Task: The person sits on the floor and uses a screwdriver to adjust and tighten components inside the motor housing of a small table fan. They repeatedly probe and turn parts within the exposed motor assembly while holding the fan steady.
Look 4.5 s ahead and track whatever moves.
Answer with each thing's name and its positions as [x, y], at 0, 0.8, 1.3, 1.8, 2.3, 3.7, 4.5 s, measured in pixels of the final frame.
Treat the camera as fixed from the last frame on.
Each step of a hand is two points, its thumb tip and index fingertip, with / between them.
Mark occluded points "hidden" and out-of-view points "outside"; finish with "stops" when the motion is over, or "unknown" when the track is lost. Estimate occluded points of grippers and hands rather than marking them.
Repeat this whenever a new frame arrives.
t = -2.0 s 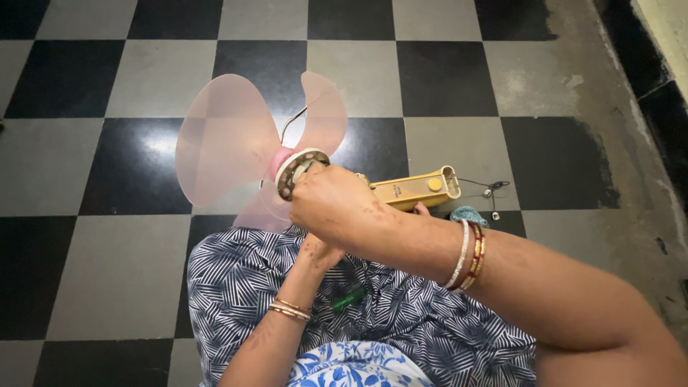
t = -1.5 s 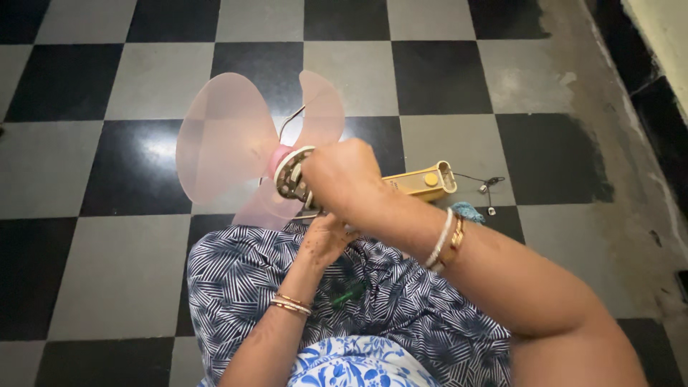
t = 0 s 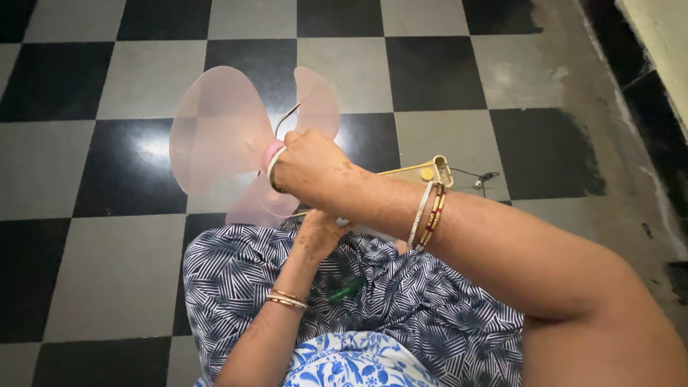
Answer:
small table fan with pink blades and yellow base: [275, 167] [280, 171] [293, 173] [292, 171] [288, 169] [282, 161] [283, 162]
left hand: [331, 200]/[342, 188] [334, 196]/[344, 189] [339, 198]/[347, 195] [339, 197]/[345, 197] [337, 197]/[347, 199] [345, 200]/[350, 185] [341, 194]/[348, 184]
right hand: [301, 180]/[302, 180] [309, 179]/[309, 173] [326, 166]/[327, 162] [328, 165]/[329, 161] [325, 171]/[326, 167] [306, 185]/[306, 179] [310, 165]/[311, 161]

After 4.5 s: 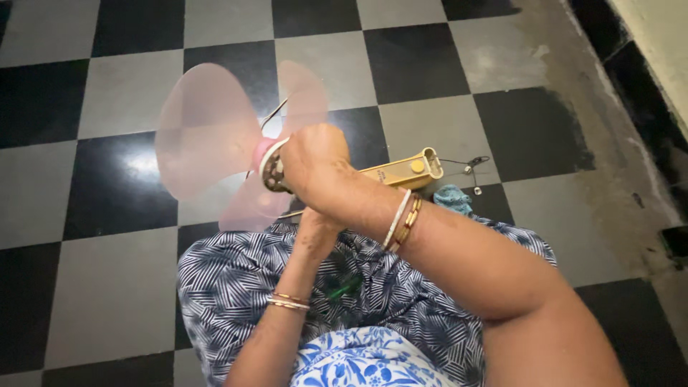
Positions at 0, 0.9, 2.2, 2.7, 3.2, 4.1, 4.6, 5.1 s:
small table fan with pink blades and yellow base: [273, 168] [299, 167] [301, 166] [299, 167] [298, 166] [296, 159] stops
yellow screwdriver: hidden [352, 188] [377, 183] [374, 178] [369, 184] [366, 181] [364, 185] [372, 181]
black capacitor with white wires: hidden hidden hidden [272, 200] [234, 205] [252, 190] [241, 198] [244, 204]
left hand: [333, 195]/[340, 185] [317, 189]/[329, 183] [332, 219]/[336, 213] [253, 197]/[275, 196] [197, 191]/[236, 187] [248, 196]/[252, 173] [245, 207]/[263, 185] [247, 204]/[271, 186]
right hand: [300, 169]/[301, 164] [341, 192]/[352, 171] [362, 182]/[356, 174] [365, 188]/[366, 165] [362, 190]/[362, 168] [376, 185]/[371, 163] [364, 192]/[365, 166] [361, 188]/[352, 189]

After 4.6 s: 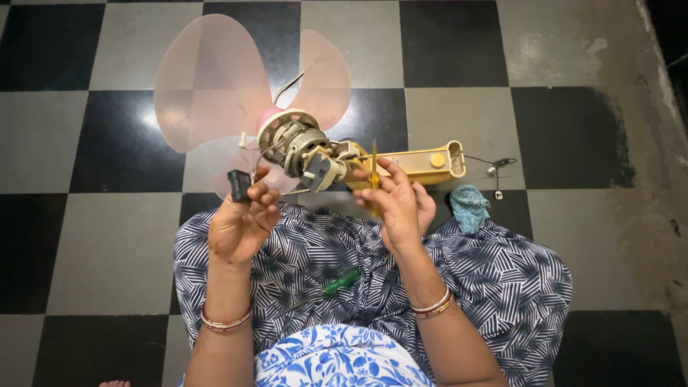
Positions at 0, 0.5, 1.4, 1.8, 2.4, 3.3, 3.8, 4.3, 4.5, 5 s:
yellow screwdriver: [374, 181] [383, 176] [354, 187] [341, 184] [342, 184] [344, 186] [329, 181] [344, 185] stops
left hand: [243, 195]/[264, 172] [246, 192]/[273, 175] [317, 189]/[308, 181] [313, 192]/[312, 185] [316, 190]/[302, 173] [326, 195]/[310, 178] [329, 195]/[309, 169] [301, 181]/[281, 157] [302, 180]/[288, 155] [300, 167]/[287, 151]
right hand: [373, 189]/[377, 159] [371, 183]/[361, 183] [350, 194]/[355, 180] [334, 186]/[337, 175] [335, 178]/[342, 169] [339, 187]/[339, 181] [343, 184]/[334, 178] [336, 184]/[343, 175] stops

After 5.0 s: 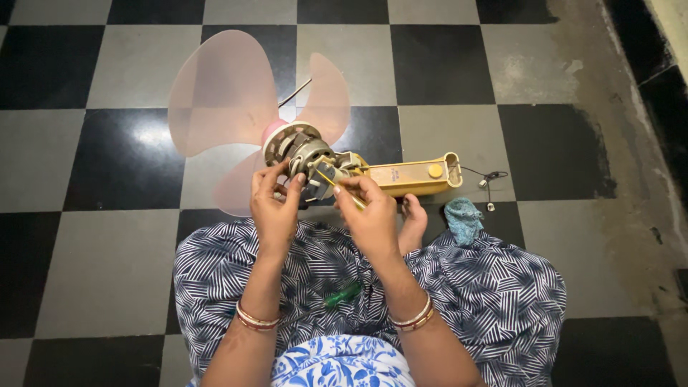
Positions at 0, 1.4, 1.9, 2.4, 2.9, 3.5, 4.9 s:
small table fan with pink blades and yellow base: [305, 155] [308, 157] [322, 161] [360, 191] [360, 195] [350, 194] [335, 165]
yellow screwdriver: [344, 191] [341, 187] [369, 169] [405, 185] hidden hidden [378, 156]
left hand: [301, 177]/[288, 162] [293, 200]/[293, 125] [316, 186]/[317, 133] [353, 216]/[382, 195] [337, 200]/[335, 195] [331, 184]/[317, 168] [336, 198]/[325, 121]
right hand: [338, 190]/[340, 184] [346, 189]/[339, 178] [370, 181]/[371, 164] [403, 191]/[408, 177] [349, 230]/[371, 215] [351, 227]/[369, 210] [351, 163]/[361, 181]

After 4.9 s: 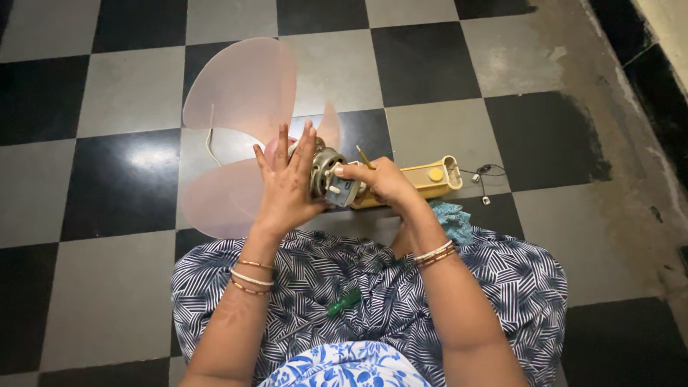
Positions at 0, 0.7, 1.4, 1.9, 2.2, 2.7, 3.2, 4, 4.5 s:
small table fan with pink blades and yellow base: [325, 172] [330, 175] [321, 167] stops
yellow screwdriver: [367, 160] [448, 168] [437, 193] [357, 169] [352, 167] [349, 169] [347, 166] [384, 219] [370, 200]
left hand: [328, 205]/[311, 130] [336, 205]/[329, 150] [327, 201]/[315, 135] [329, 191]/[304, 118] [328, 190]/[311, 126] [328, 191]/[310, 127] [324, 188]/[313, 128] [324, 188]/[302, 123] [327, 188]/[305, 124]
right hand: [340, 169]/[352, 186] [444, 173]/[455, 172] [438, 210]/[445, 209] [352, 169]/[356, 162] [344, 166]/[352, 161] [344, 168]/[349, 167] [341, 160]/[349, 183] [373, 206]/[370, 184] [349, 243]/[343, 209]

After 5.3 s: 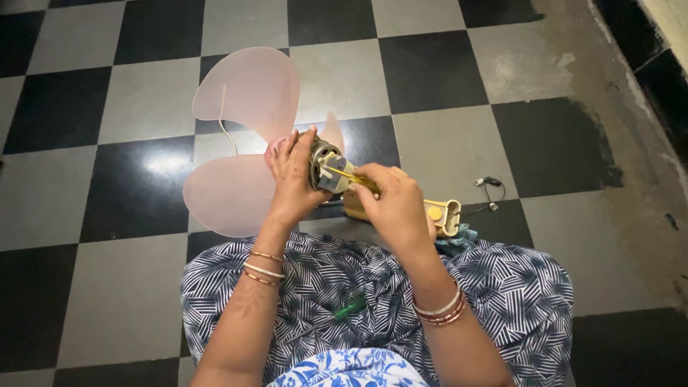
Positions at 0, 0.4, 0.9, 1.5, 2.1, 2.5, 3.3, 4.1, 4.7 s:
yellow screwdriver: [358, 180] [344, 166] [340, 165] [341, 163] [356, 162] [352, 167] [338, 166] [362, 170] [351, 171]
left hand: [335, 190]/[313, 129] [333, 191]/[313, 130] [332, 194]/[313, 131] [336, 193]/[319, 139] [336, 197]/[314, 132] [335, 212]/[319, 134] [340, 210]/[305, 128] stops
right hand: [355, 184]/[359, 169] [353, 174]/[351, 166] [343, 165]/[348, 162] [345, 167]/[358, 167] [356, 165]/[354, 151] [359, 159]/[356, 138] [349, 171]/[348, 164] [344, 167]/[353, 168] [354, 164]/[353, 165]

